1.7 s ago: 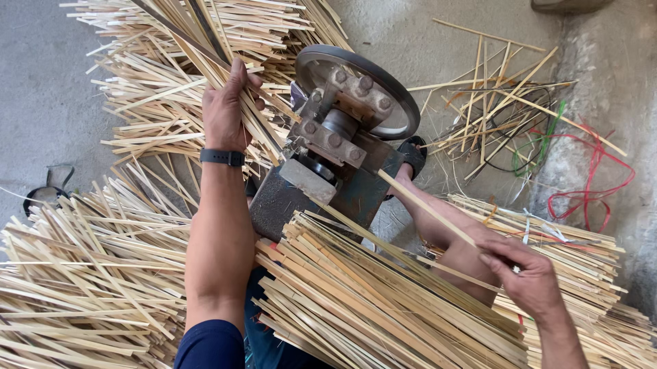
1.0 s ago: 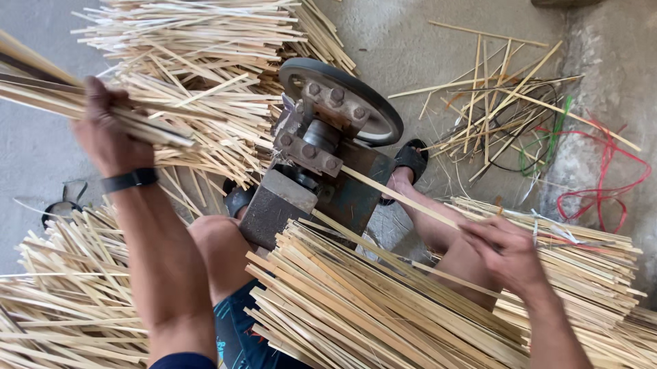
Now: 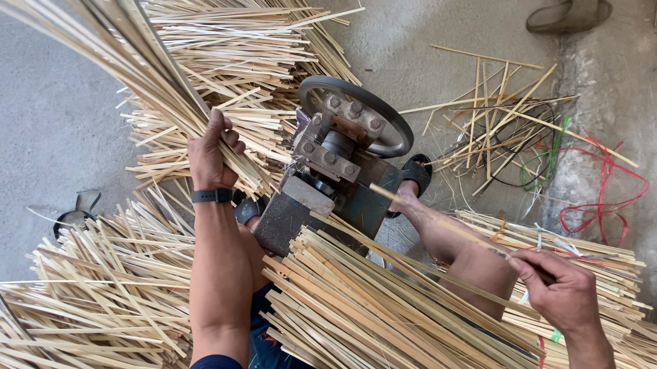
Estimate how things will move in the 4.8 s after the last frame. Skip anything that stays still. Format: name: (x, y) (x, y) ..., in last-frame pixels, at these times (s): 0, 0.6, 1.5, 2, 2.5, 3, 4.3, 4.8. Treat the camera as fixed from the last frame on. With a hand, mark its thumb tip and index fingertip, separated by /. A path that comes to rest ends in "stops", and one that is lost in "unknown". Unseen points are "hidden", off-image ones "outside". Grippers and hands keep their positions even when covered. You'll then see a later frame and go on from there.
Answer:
thick bunch of bamboo strips: (149, 77) (232, 72) (224, 78) (174, 75) (217, 72) (219, 74) (185, 79) (217, 80)
flat bamboo strip: (452, 228) (262, 116) hidden hidden hidden hidden hidden hidden
flat bamboo strip: hidden hidden hidden (435, 217) (402, 202) hidden hidden hidden
flat bamboo strip: hidden hidden hidden hidden hidden hidden (424, 211) (278, 129)
left hand: (216, 111)/(221, 118) (275, 115)/(271, 100) (270, 110)/(261, 96) (228, 101)/(232, 91) (268, 116)/(255, 99) (254, 107)/(256, 98) (239, 103)/(237, 94) (265, 110)/(268, 113)
right hand: (512, 261)/(512, 252) (438, 279)/(439, 268) (434, 281)/(433, 271) (489, 251)/(489, 241) (457, 245)/(456, 228) (477, 268)/(478, 254) (461, 241)/(460, 229) (428, 297)/(423, 282)

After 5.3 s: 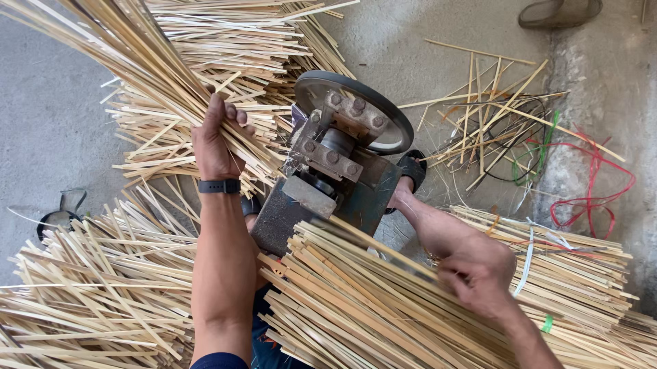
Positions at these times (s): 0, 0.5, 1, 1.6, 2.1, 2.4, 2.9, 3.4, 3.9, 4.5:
thick bunch of bamboo strips: (164, 74) (198, 73) (207, 77) (199, 75) (202, 77) (175, 75) (213, 73) (183, 77) (206, 77) outside
flat bamboo strip: (390, 251) (432, 214) (270, 125) hidden hidden hidden hidden hidden hidden hidden
flat bamboo strip: hidden hidden hidden (420, 211) (263, 123) hidden hidden hidden hidden hidden
dark bamboo strip: hidden hidden hidden hidden (415, 244) (430, 212) (208, 75) hidden hidden hidden
flat bamboo strip: hidden hidden hidden hidden hidden hidden (390, 244) (440, 213) (380, 187) hidden
left hand: (213, 99)/(226, 105) (252, 108)/(240, 92) (260, 110)/(253, 99) (252, 111)/(246, 100) (251, 107)/(250, 102) (234, 101)/(241, 103) (262, 110)/(253, 98) (233, 108)/(226, 98) (257, 115)/(254, 106) (70, 224)/(58, 226)
right hand: (438, 273)/(437, 269) (475, 243)/(474, 234) (450, 275)/(448, 270) (461, 246)/(466, 225) (480, 266)/(477, 257) (474, 243)/(472, 232) (458, 275)/(454, 264) (494, 243)/(492, 236) (418, 243)/(429, 213) (385, 258)/(383, 249)

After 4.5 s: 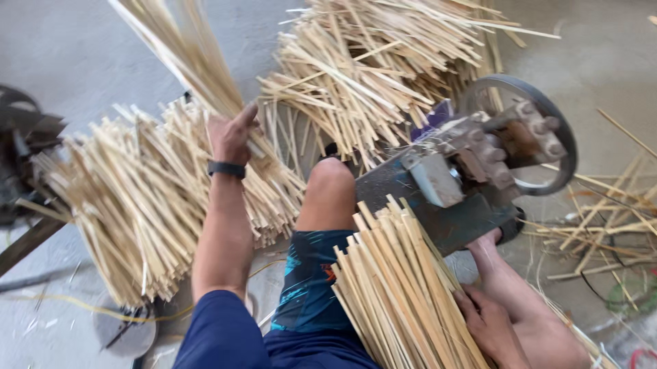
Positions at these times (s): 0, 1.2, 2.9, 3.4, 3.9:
left hand: (253, 109)/(241, 106) (289, 190)/(258, 169) (360, 255)/(380, 271) (387, 279)/(378, 277) (352, 286)/(325, 284)
right hand: (461, 294)/(459, 285) (495, 288)/(494, 277) unknown

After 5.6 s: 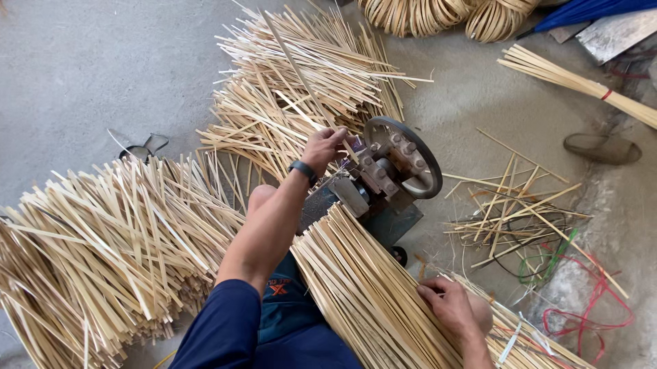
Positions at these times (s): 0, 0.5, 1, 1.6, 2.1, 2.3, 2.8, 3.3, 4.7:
thin bunch of bamboo strips: (298, 74) (295, 72) (335, 94) (293, 97) (333, 95) (333, 96) (292, 96) (302, 102) (316, 102)
flat bamboo strip: hidden (450, 262) (424, 242) hidden hidden hidden hidden hidden hidden
flat bamboo strip: hidden hidden hidden (449, 262) (407, 218) hidden hidden hidden hidden
left hand: (342, 126)/(347, 130) (305, 128)/(314, 129) (347, 139)/(345, 143) (310, 116)/(321, 121) (345, 130)/(347, 138) (343, 123)/(348, 131) (305, 114)/(317, 121) (308, 119)/(317, 126) (327, 121)/(332, 134)
right hand: (420, 288)/(421, 282) (486, 307)/(489, 300) (437, 285)/(450, 277) (480, 307)/(479, 298) (435, 296)/(441, 288) (432, 297)/(431, 291) (441, 308)/(441, 300) (462, 346)/(464, 339) (466, 292)/(465, 289)

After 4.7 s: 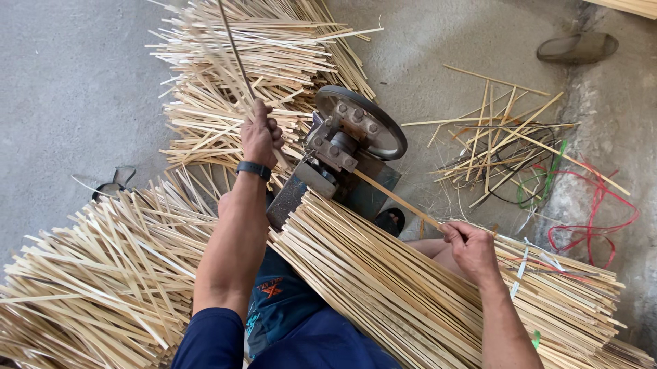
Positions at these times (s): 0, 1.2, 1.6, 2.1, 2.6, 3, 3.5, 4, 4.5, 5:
thin bunch of bamboo strips: (238, 82) (229, 82) (272, 78) (242, 82) (253, 79) (251, 79) (255, 76) (257, 81) (223, 82) (244, 83)
flat bamboo strip: hidden (428, 214) (408, 201) hidden hidden hidden hidden hidden hidden hidden
flat bamboo strip: hidden hidden hidden (431, 216) (401, 198) hidden hidden hidden hidden hidden
flat bamboo strip: hidden hidden hidden hidden hidden (405, 230) (404, 200) hidden hidden hidden
left hand: (257, 99)/(269, 111) (251, 100)/(266, 107) (294, 110)/(294, 120) (264, 101)/(271, 109) (281, 107)/(280, 116) (271, 97)/(277, 107) (285, 111)/(282, 118) (277, 102)/(279, 109) (247, 104)/(255, 110) (264, 108)/(269, 117)
right hand: (447, 231)/(446, 227) (471, 252)/(469, 243) (432, 247)/(440, 237) (478, 247)/(476, 245) (430, 241)/(436, 233) (455, 253)/(451, 247) (438, 234)/(444, 221) (434, 256)/(432, 250) (457, 272)/(456, 268) (475, 273)/(480, 260)

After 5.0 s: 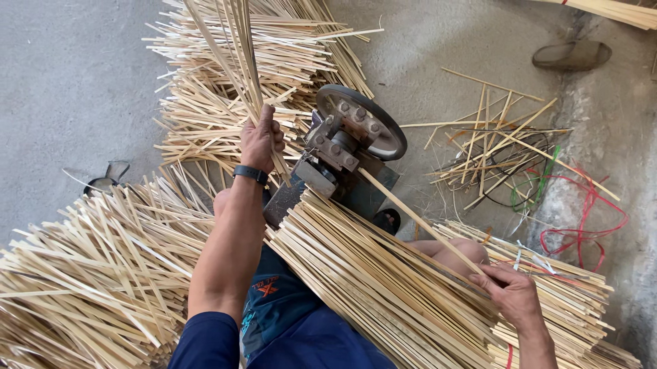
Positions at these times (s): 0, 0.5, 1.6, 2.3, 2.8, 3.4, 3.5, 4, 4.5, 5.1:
thin bunch of bamboo strips: (247, 80) (245, 77) (260, 70) (264, 79) (232, 74) (264, 77) (268, 76) (268, 81) (241, 78) (267, 86)
flat bamboo strip: (426, 225) (440, 216) (425, 216) hidden hidden hidden hidden hidden hidden hidden
flat bamboo strip: hidden hidden hidden hidden (431, 216) (405, 212) (399, 204) hidden hidden hidden
left hand: (266, 106)/(271, 115) (265, 109)/(270, 119) (277, 98)/(280, 107) (289, 104)/(288, 107) (258, 98)/(259, 107) (295, 117)/(291, 113) (299, 117)/(294, 113) (291, 107)/(292, 113) (267, 99)/(267, 108) (291, 106)/(293, 114)
right hand: (470, 277)/(475, 264) (475, 276)/(477, 269) (472, 263)/(481, 258) (411, 276)/(411, 270) (481, 275)/(481, 263) (459, 258)/(456, 248) (448, 247)/(448, 236) (430, 261)/(428, 258) (471, 254)/(471, 254) (440, 255)/(438, 249)

